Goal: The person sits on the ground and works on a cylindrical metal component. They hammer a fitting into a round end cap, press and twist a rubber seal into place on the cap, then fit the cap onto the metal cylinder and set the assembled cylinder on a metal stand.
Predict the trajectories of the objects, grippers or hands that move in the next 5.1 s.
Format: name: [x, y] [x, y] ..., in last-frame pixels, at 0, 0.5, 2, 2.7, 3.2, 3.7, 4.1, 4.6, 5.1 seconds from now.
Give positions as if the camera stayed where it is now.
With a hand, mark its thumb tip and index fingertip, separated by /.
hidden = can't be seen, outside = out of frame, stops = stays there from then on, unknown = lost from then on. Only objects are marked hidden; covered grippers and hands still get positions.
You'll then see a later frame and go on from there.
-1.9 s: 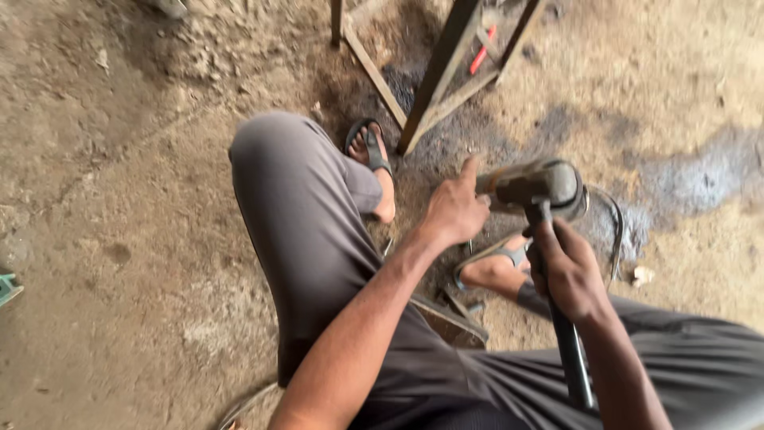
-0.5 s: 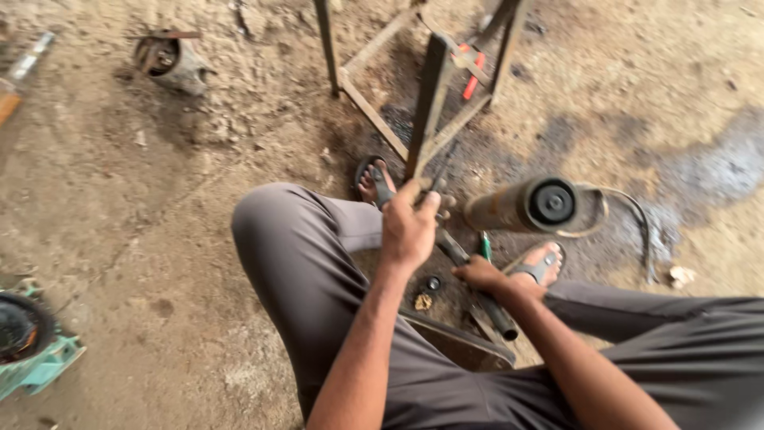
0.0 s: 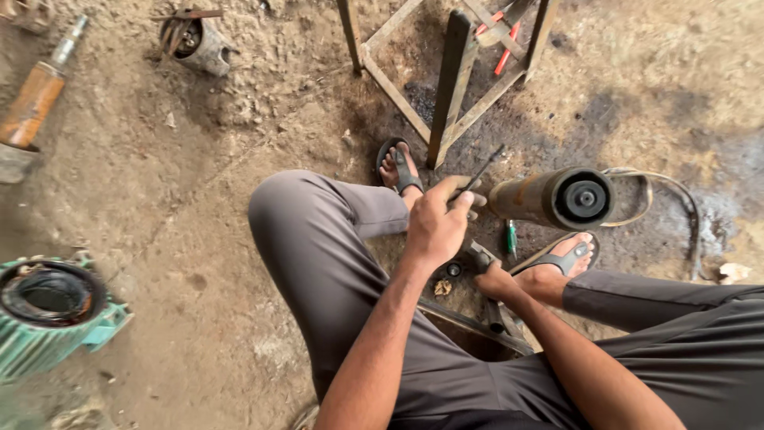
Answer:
black-handled hammer: [492, 287] [478, 323] [478, 323] [455, 308] [501, 191] [469, 100] [472, 85] [501, 87] [527, 129]
thin metal rod: [474, 179] [487, 222] [410, 138] [392, 66] [380, 82] [364, 70] [377, 73] [389, 65] [395, 54]
left hand: [469, 194]/[473, 182] [461, 240]/[472, 236] [396, 152]/[395, 156] [377, 90]/[380, 70] [362, 97]/[370, 88] [352, 92]/[358, 96] [364, 85]/[367, 85] [388, 89]/[377, 76] [382, 65]/[393, 81]
right hand: [471, 275]/[496, 262] [472, 271]/[488, 261] [475, 284]/[484, 269] [421, 289]/[432, 308] [426, 194]/[430, 193] [418, 98]/[434, 108] [421, 97]/[450, 107] [449, 100]/[480, 110] [481, 120]/[482, 128]

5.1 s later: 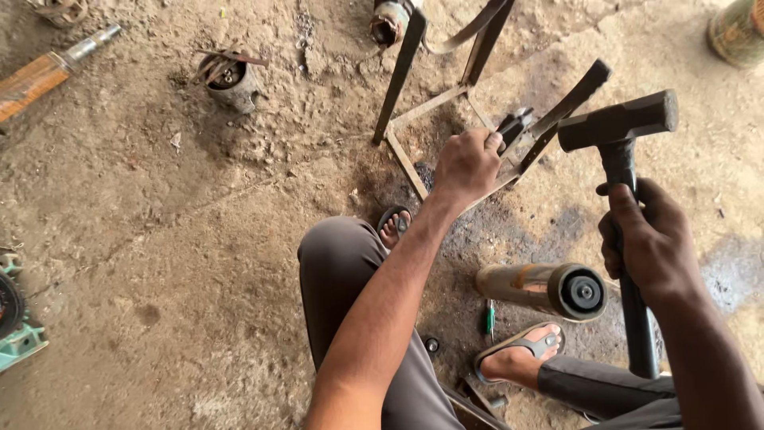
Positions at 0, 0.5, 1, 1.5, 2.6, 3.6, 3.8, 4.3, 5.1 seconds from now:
black-handled hammer: [624, 203] [618, 143] [580, 149] [556, 155] [555, 150] [591, 327] [576, 349] [546, 369] [448, 301]
thin metal rod: [505, 130] [508, 124] [500, 124] [489, 128] [502, 127] [478, 227] [464, 272] [415, 249] [386, 284]
left hand: [494, 135]/[492, 149] [492, 136]/[489, 140] [483, 143]/[481, 131] [475, 143]/[475, 152] [491, 144]/[487, 152] [471, 241]/[477, 220] [454, 284]/[464, 275] [412, 257]/[405, 257] [379, 288]/[375, 289]
right hand: [617, 188]/[602, 195] [611, 140]/[603, 148] [563, 148]/[581, 144] [546, 160]/[565, 141] [551, 164]/[568, 141] [598, 315]/[579, 317] [579, 341]/[560, 346] [541, 349]/[529, 355] [434, 285]/[439, 299]

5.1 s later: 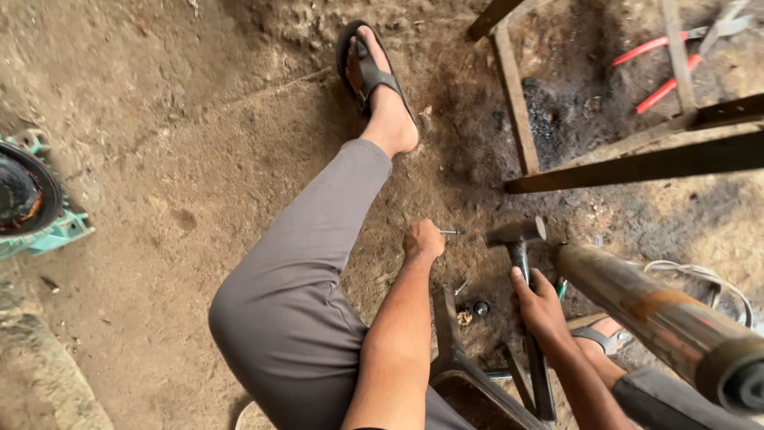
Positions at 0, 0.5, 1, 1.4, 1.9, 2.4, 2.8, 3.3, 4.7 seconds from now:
black-handled hammer: [525, 287] [486, 251] [476, 251] [480, 253] [502, 263] [479, 239] [497, 266] [503, 305] [529, 402]
thin metal rod: [449, 232] [449, 239] [445, 237] [449, 235] [451, 223] [451, 227] [457, 215] [474, 221] [446, 271]
left hand: [441, 234]/[434, 233] [435, 247]/[433, 255] [436, 236]/[435, 254] [434, 236]/[432, 246] [443, 234]/[443, 229] [448, 235]/[441, 234] [450, 222]/[451, 222] [460, 220]/[460, 230] [448, 277]/[444, 266]
right hand: [515, 270]/[515, 283] [479, 258]/[491, 260] [470, 264]/[482, 251] [474, 258]/[485, 251] [497, 264]/[504, 257] [475, 247]/[487, 235] [490, 249]/[489, 260] [484, 294]/[496, 304] [464, 299]/[466, 286]

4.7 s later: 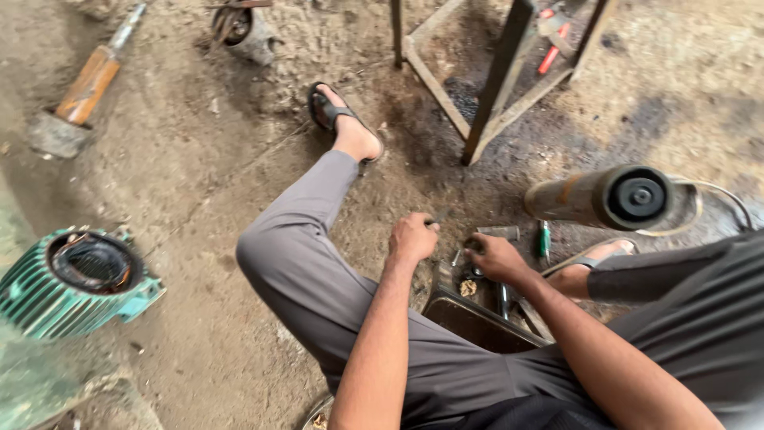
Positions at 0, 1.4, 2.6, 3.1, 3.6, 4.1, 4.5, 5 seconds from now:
thin metal rod: [434, 222] [614, 218] [630, 203] [626, 203] [631, 202] hidden hidden hidden
left hand: [436, 225]/[433, 220] [612, 210]/[603, 236] [618, 202]/[632, 198] [610, 206]/[621, 202] [607, 205]/[617, 196] [613, 204]/[615, 196] [602, 207]/[620, 195] [607, 215]/[611, 199]
right hand: [466, 251]/[468, 243] [635, 238]/[644, 230] [627, 216]/[636, 206] [641, 225]/[643, 207] [650, 207]/[663, 203] [639, 204]/[639, 191] [628, 214]/[617, 202] [624, 225]/[632, 206]

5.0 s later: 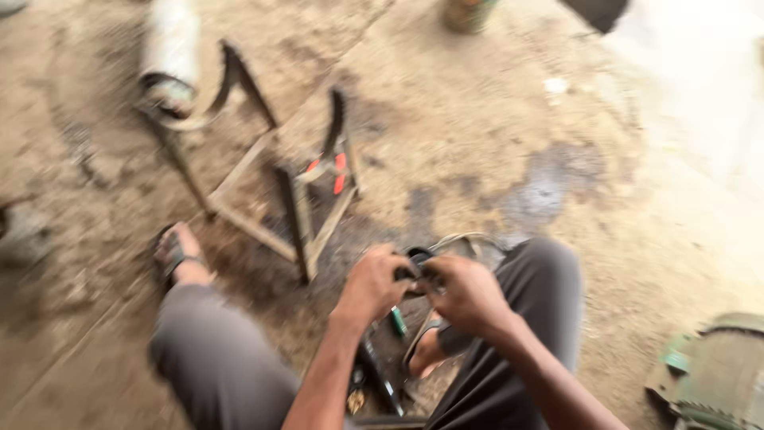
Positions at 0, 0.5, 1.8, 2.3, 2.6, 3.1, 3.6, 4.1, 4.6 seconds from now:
right hand: [427, 288]/[425, 271] [419, 277]/[441, 272] [425, 257]/[431, 248] [421, 270]/[419, 261] [421, 269]/[419, 262] [420, 274]/[420, 270] [423, 272]/[410, 258] [437, 277]/[417, 271] [420, 267]/[436, 267]

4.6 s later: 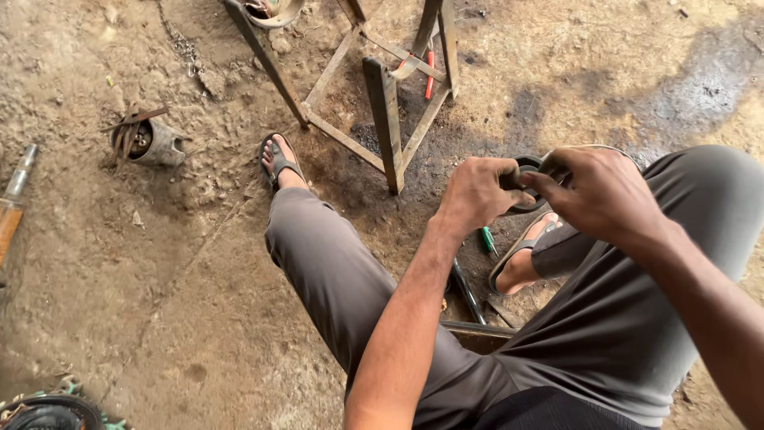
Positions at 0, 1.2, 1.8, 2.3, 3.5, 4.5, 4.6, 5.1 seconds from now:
left hand: [530, 204]/[513, 190] [521, 167]/[529, 151] [513, 169]/[530, 160] [520, 167]/[535, 152] [532, 191]/[536, 181] [533, 186]/[528, 183] [537, 187]/[525, 176] [502, 191]/[511, 174]
right hand: [529, 183]/[548, 184] [576, 151]/[577, 147] [550, 176]/[555, 168] [544, 181]/[560, 180] [540, 179]/[553, 159] [537, 191]/[548, 149] [540, 192]/[557, 176] [559, 188]/[534, 186]

